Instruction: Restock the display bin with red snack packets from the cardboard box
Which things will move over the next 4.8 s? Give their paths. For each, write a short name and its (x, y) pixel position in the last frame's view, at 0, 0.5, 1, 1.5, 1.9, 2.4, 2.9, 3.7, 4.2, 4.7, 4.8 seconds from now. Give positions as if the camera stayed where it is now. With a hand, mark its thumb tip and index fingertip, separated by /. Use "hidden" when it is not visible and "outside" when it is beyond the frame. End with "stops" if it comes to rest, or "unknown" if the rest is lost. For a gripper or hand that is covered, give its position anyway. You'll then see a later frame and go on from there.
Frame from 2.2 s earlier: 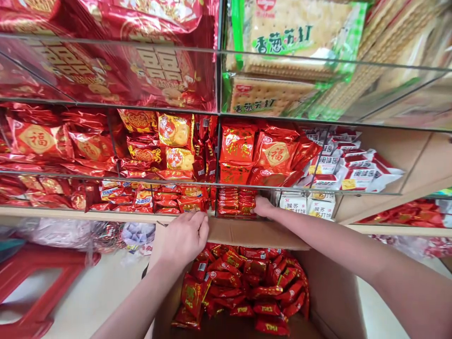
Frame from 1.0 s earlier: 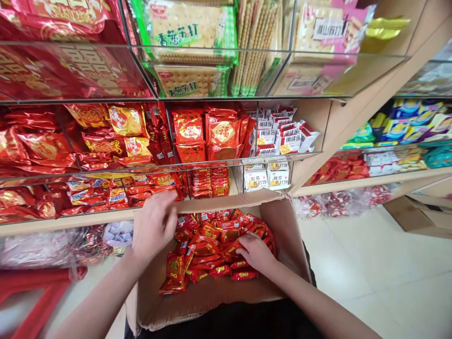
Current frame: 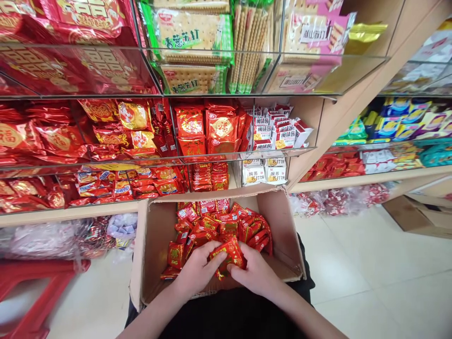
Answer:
open cardboard box: (218, 245) (218, 245) (218, 245) (218, 245) (218, 245) (218, 245) (218, 245) (215, 244) (203, 238) (214, 240) (216, 242)
red and gold snack packet: (227, 254) (224, 268) (224, 265) (222, 264) (228, 246) (226, 248) (223, 227) (214, 178) hidden hidden hidden
left hand: (224, 254)/(227, 250) (218, 265)/(224, 268) (215, 241)/(219, 220) (211, 258)/(224, 239) (209, 237)/(211, 223) (219, 242)/(221, 235) (212, 233)/(209, 233) (165, 193)/(167, 200) stops
right hand: (231, 267)/(227, 257) (226, 283)/(225, 270) (228, 275)/(225, 266) (227, 271)/(225, 265) (232, 250)/(230, 248) (233, 250)/(231, 245) (229, 236)/(228, 231) (208, 169)/(206, 169) unknown

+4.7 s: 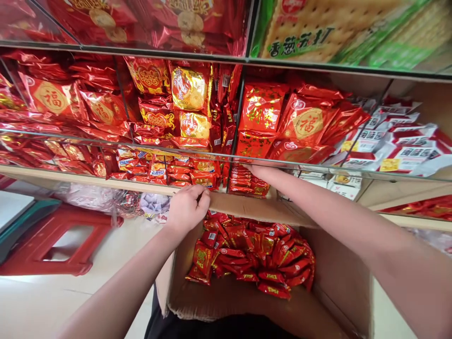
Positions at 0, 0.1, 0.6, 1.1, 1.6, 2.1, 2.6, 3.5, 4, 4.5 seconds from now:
open cardboard box: (261, 268) (263, 272) (262, 270) (269, 288) (291, 305) (264, 263) (263, 247) (261, 255) (272, 275) (272, 267)
red and gold snack packet: (202, 258) (202, 258) (202, 256) (208, 261) (289, 262) (268, 177) (257, 180) hidden hidden hidden
red and gold snack packet: hidden hidden hidden hidden hidden hidden hidden hidden (248, 231) (254, 252)
left hand: (206, 192)/(207, 199) (207, 192)/(207, 199) (207, 191)/(206, 200) (214, 211)/(220, 202) (273, 239)/(284, 221) (235, 189)/(234, 190) (232, 188)/(230, 190) (254, 197)/(249, 198) (255, 200)/(259, 192) (252, 260)/(253, 240)

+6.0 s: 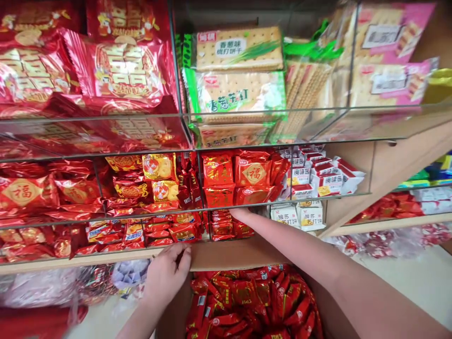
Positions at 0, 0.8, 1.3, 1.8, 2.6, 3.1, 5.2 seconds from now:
open cardboard box: (246, 301) (251, 310) outside outside outside outside (230, 310)
red and gold snack packet: hidden hidden hidden (249, 298) (257, 338) (270, 316) hidden
right hand: (224, 203)/(222, 200) (230, 213)/(227, 208) unknown

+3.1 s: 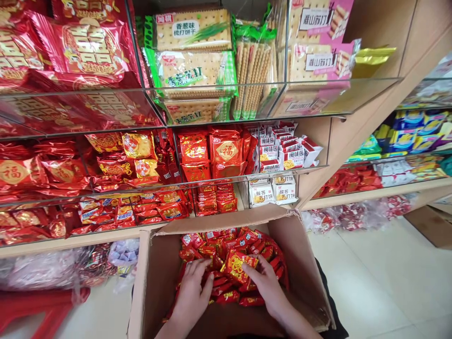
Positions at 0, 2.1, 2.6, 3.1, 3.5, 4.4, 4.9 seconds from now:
open cardboard box: (230, 281) (200, 258) (202, 255) (218, 272) (222, 279) (226, 291) (226, 291)
left hand: (211, 275)/(213, 263) (172, 221)/(176, 225) (173, 221)/(177, 225) (174, 219)/(176, 224) (173, 219)/(175, 222) (225, 266)/(227, 262) (211, 255)/(211, 273)

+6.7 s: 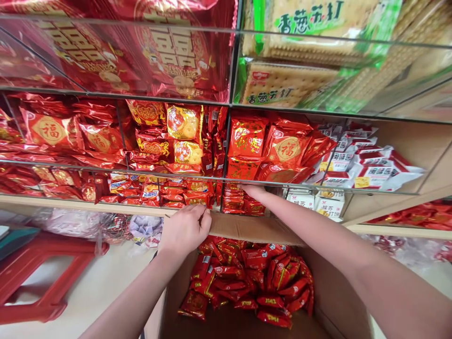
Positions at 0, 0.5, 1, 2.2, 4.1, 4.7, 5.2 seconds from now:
open cardboard box: (254, 285) (258, 289) (260, 295) (279, 324) (256, 276) (256, 277) (259, 286)
left hand: (207, 212)/(203, 219) (207, 212)/(203, 219) (208, 212)/(204, 219) (261, 275)/(260, 276) (207, 215)/(203, 223) stops

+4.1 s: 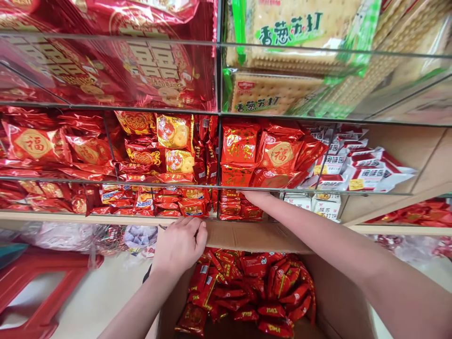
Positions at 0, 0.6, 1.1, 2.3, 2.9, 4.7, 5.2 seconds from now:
open cardboard box: (254, 288) (255, 290) (258, 299) (266, 323) (266, 323) (250, 289) (252, 291)
red and gold snack packet: hidden hidden hidden outside outside hidden (232, 197)
left hand: (203, 224)/(199, 232) (203, 224)/(199, 232) (202, 224)/(198, 232) (255, 303)/(257, 287) outside (197, 219)/(198, 222) (196, 220)/(197, 224)
right hand: (236, 187)/(237, 180) (236, 189)/(236, 185) (236, 197)/(236, 191) outside/(283, 337) (297, 338)/outside unknown

